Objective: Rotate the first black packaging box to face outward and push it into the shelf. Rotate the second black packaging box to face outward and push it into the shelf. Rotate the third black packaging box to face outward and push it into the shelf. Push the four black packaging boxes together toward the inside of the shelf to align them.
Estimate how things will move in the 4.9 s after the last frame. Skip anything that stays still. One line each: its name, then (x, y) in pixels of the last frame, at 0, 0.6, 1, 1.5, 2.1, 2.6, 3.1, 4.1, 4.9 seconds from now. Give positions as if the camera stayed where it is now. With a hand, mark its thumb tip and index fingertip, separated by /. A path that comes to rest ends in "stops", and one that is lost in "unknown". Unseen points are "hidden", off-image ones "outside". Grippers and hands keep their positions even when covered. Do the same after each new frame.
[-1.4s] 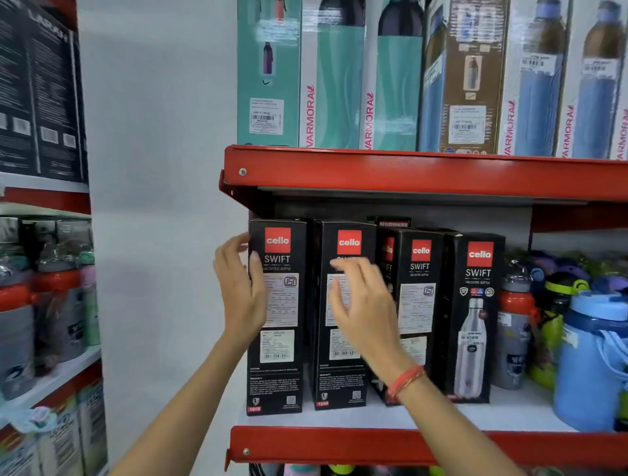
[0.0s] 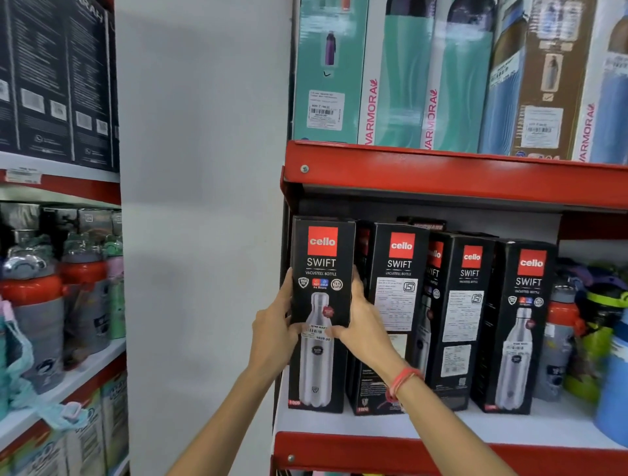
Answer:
black Cello Swift bottle box: (391, 316) (389, 317) (420, 318) (420, 327) (392, 316) stops
black Cello Swift bottle box: (457, 320) (457, 320) (457, 320) (457, 320) (457, 320) (460, 320) (516, 320) (461, 323) (461, 320)
left hand: (304, 318)/(291, 263) (312, 309)/(292, 275) (391, 310)/(361, 268) (414, 340)/(385, 265) (390, 320)/(369, 265) (400, 314)/(392, 275) (495, 340)/(451, 285) (452, 332)/(430, 281) (292, 335)/(302, 312)
right hand: (328, 328)/(356, 261) (358, 315)/(422, 280) (403, 322)/(471, 258) (445, 327)/(461, 253) (409, 311)/(424, 260) (429, 317)/(488, 283) (530, 342)/(581, 264) (470, 319)/(489, 266) (368, 344)/(358, 327)

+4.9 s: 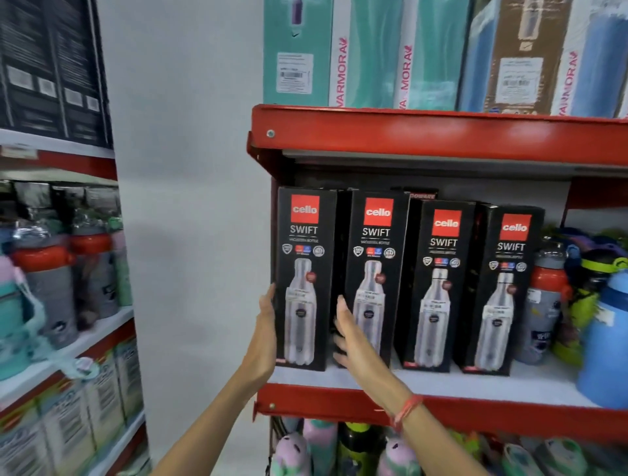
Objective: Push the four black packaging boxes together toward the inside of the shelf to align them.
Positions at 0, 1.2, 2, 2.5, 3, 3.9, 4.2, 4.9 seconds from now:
black Cello Swift bottle box: (438, 286) (438, 286) (438, 286) (438, 286) (440, 284) (464, 299) (459, 297) (459, 297)
black Cello Swift bottle box: (502, 290) (502, 290) (502, 290) (502, 290) (502, 290) (502, 290) (503, 289) (531, 304)
left hand: (265, 295)/(280, 275) (354, 328)/(355, 306) (342, 333)/(347, 314) (406, 335)/(419, 328) (446, 316)/(422, 308) (474, 344)/(460, 324) (542, 337)/(490, 316) (538, 355)/(492, 346)
right hand: (338, 303)/(336, 291) (395, 318)/(393, 310) (410, 343)/(404, 323) (461, 322)/(444, 316) (454, 326)/(461, 309) (509, 347)/(493, 329) (526, 326)/(520, 318) (565, 358)/(550, 336)

